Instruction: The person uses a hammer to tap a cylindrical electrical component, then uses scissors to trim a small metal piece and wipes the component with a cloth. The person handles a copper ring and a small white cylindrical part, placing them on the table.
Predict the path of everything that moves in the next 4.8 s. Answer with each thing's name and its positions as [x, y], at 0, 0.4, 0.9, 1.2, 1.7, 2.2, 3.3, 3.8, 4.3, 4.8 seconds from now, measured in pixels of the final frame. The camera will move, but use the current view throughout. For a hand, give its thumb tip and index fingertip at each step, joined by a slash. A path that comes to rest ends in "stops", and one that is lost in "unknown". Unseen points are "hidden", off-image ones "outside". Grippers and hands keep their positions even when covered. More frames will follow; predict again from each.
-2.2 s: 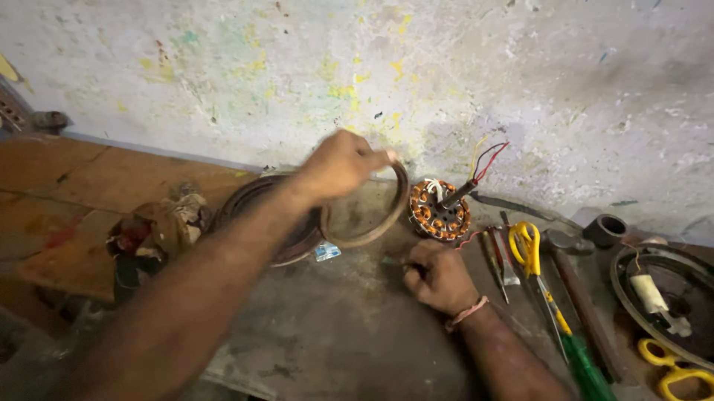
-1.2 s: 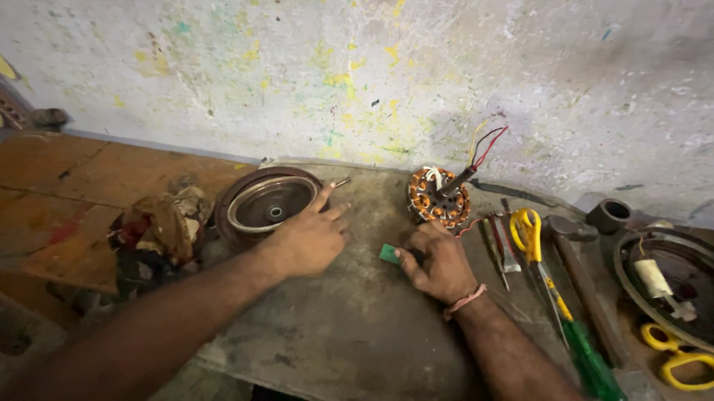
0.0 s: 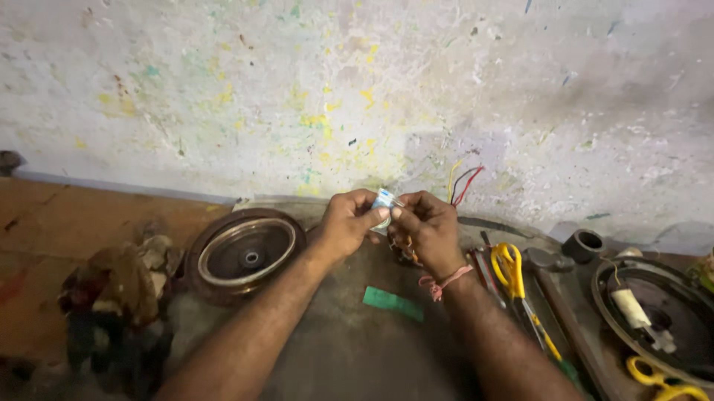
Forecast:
small blue and clear plastic packet: [383, 209] [386, 221] [384, 228] [381, 224] [388, 227] [372, 215] [361, 213] [354, 191] [358, 185] [381, 209]
narrow blue plastic scrap: hidden hidden hidden hidden hidden hidden [359, 234] [349, 301] [329, 264] [322, 285]
small silver ball bearing: [382, 217] [386, 229] [381, 233] hidden hidden hidden [366, 223] [360, 204] [365, 201] [379, 229]
left hand: [386, 212]/[387, 208] [386, 214]/[390, 213] [383, 213]/[390, 222] [389, 222]/[387, 229] [388, 226]/[382, 231] [382, 213]/[382, 224] [367, 205]/[371, 212] [362, 207]/[364, 195] [360, 200]/[364, 186] [378, 219]/[382, 206]
right hand: [397, 210]/[397, 209] [404, 212]/[400, 216] [399, 226]/[400, 227] [392, 233]/[400, 233] [391, 238]/[394, 237] [375, 254]/[378, 251] [373, 264]/[364, 254] [365, 298]/[359, 294] [357, 258]/[356, 241] [378, 240]/[383, 224]

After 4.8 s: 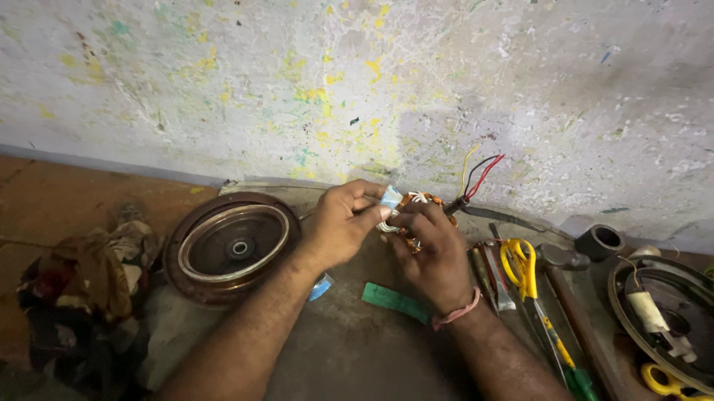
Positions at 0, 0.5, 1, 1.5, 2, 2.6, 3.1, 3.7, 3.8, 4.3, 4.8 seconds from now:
small blue and clear plastic packet: [390, 199] [358, 189] [336, 215] [315, 240] stops
small silver ball bearing: [389, 225] [404, 213] [415, 211] [401, 207] [378, 190] [376, 189] [405, 206] [406, 212] [406, 212] [404, 214] [401, 218]
copper-wound stator with shaft and wires: [424, 218] [424, 218] [424, 218] [424, 218] [427, 226] [431, 212] [443, 210] [432, 214] stops
left hand: [386, 210]/[390, 195] [361, 196]/[360, 184] [381, 214]/[388, 185] [407, 222]/[401, 188] [385, 204]/[377, 174] [383, 203]/[379, 172] [406, 225]/[405, 192] [407, 230]/[407, 200] [407, 228]/[409, 202] [405, 229]/[408, 197] [402, 231]/[406, 205]
right hand: [387, 236]/[394, 219] [400, 229]/[407, 216] [433, 211]/[414, 212] [436, 210]/[430, 213] [435, 207]/[440, 205] [474, 191]/[463, 196] [497, 187]/[476, 186] [488, 189]/[464, 209] [488, 189]/[465, 213] [485, 190]/[462, 215] [483, 190]/[461, 207]

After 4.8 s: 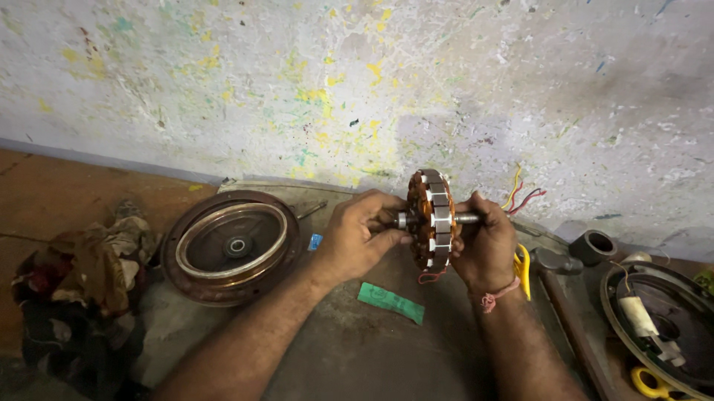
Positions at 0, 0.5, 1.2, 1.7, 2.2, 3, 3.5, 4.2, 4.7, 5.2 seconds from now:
small silver ball bearing: [402, 221] [399, 219] [400, 215] [397, 216] [395, 217] [395, 222] [395, 227] [398, 230] [378, 220] [342, 186]
copper-wound stator with shaft and wires: [431, 221] [429, 221] [431, 217] [428, 220] [426, 219] [427, 224] [427, 227] [429, 228] [445, 223] [429, 228]
left hand: [403, 233]/[407, 208] [400, 232]/[402, 210] [400, 231]/[403, 206] [401, 232]/[402, 211] [401, 232]/[401, 210] [400, 236]/[403, 216] [404, 242]/[404, 227] [413, 242]/[405, 225] [399, 219]/[405, 209] [339, 196]/[350, 157]
right hand: [482, 196]/[460, 212] [480, 195]/[457, 210] [480, 196]/[454, 216] [476, 198]/[452, 212] [474, 199]/[452, 211] [472, 198]/[451, 214] [475, 198]/[451, 214] [478, 198]/[457, 215] [494, 193]/[471, 212] [450, 194]/[452, 215]

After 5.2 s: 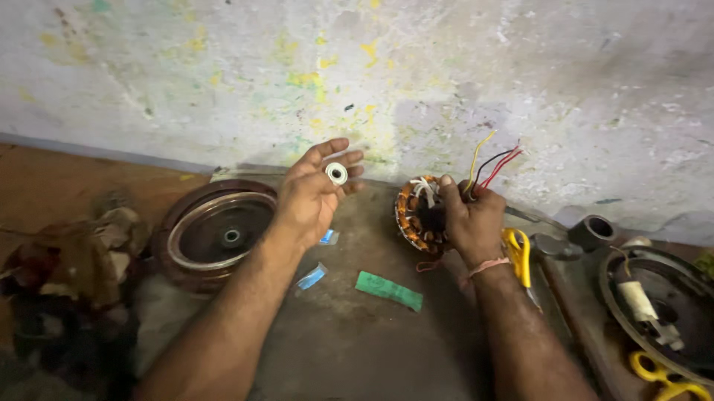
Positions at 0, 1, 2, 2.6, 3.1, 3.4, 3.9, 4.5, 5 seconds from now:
small silver ball bearing: [336, 173] [347, 169] [238, 222] [250, 220] [259, 218] stops
left hand: [333, 183]/[343, 143] [354, 179]/[359, 151] [241, 224]/[238, 209] [256, 202]/[254, 192] [360, 255]/[364, 237] [301, 198]/[303, 183] [289, 192]/[286, 184] [375, 201]/[384, 184] [386, 213]/[390, 194]
right hand: [447, 179]/[449, 201] [432, 203]/[454, 208] [467, 176]/[493, 168] [479, 175]/[511, 162] [490, 172]/[503, 164] [429, 195]/[437, 184] [411, 207]/[417, 201] [426, 196]/[434, 180] [519, 279]/[540, 268]

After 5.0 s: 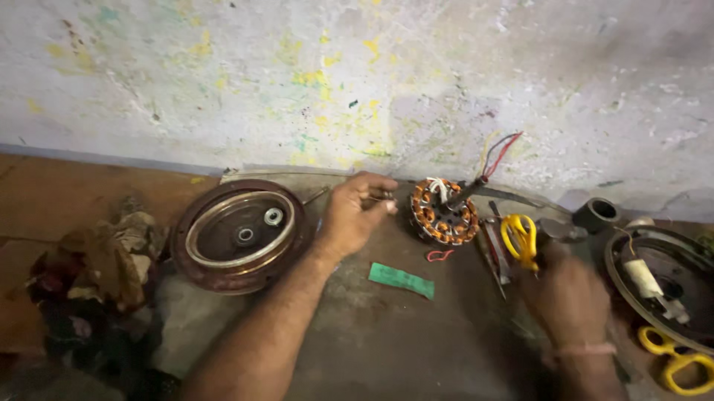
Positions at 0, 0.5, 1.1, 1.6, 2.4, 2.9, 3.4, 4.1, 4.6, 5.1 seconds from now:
small metal spring: [387, 195] [389, 201] [389, 196] [386, 202] [394, 203] [398, 203] [389, 204] [393, 208] [396, 211] [388, 210]
yellow-handled scissors: [530, 262] [550, 266] [502, 200] [451, 225] [448, 242] [474, 226] [468, 210] [465, 231] [475, 201] [474, 205]
left hand: [390, 205]/[393, 187] [392, 211]/[394, 193] [383, 199]/[394, 190] [383, 185]/[383, 209] [389, 196]/[393, 209] [388, 201]/[398, 198] [391, 212]/[393, 193] [394, 203]/[399, 211] [398, 220]/[401, 199] [392, 214]/[393, 202]
right hand: [519, 264]/[538, 252] [549, 285]/[560, 286] [442, 191]/[439, 182] [410, 220]/[413, 206] [413, 227]/[408, 218] [424, 213]/[423, 203] [429, 204]/[422, 199] [419, 225]/[414, 212] [438, 199]/[423, 201] [434, 202]/[424, 203]

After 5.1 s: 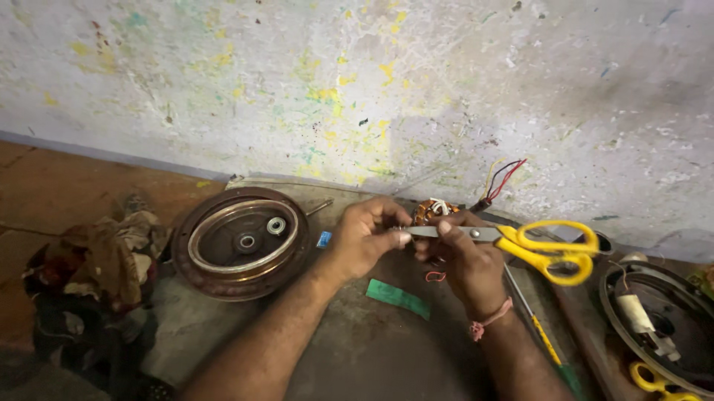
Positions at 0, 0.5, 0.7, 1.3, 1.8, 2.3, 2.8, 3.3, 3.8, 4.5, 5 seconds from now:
yellow-handled scissors: [501, 236] [517, 268] [520, 270] [508, 272] [510, 267] [514, 248] [495, 261] [501, 243] [502, 262] [543, 262] [491, 308]
left hand: [407, 235]/[408, 223] [403, 229]/[406, 213] [408, 228]/[408, 208] [398, 232]/[411, 213] [410, 237]/[416, 219] [411, 238]/[413, 223] [411, 228]/[408, 250] [413, 241]/[414, 221] [408, 228]/[414, 231] [416, 238]/[411, 219] [414, 231]/[408, 214]
right hand: [449, 226]/[438, 226] [446, 240]/[452, 231] [451, 242]/[454, 235] [440, 244]/[434, 235] [438, 248]/[436, 235] [454, 233]/[442, 232] [429, 257]/[425, 245] [446, 232]/[434, 224] [432, 249]/[429, 234] [485, 230]/[467, 213] [443, 248]/[441, 224]

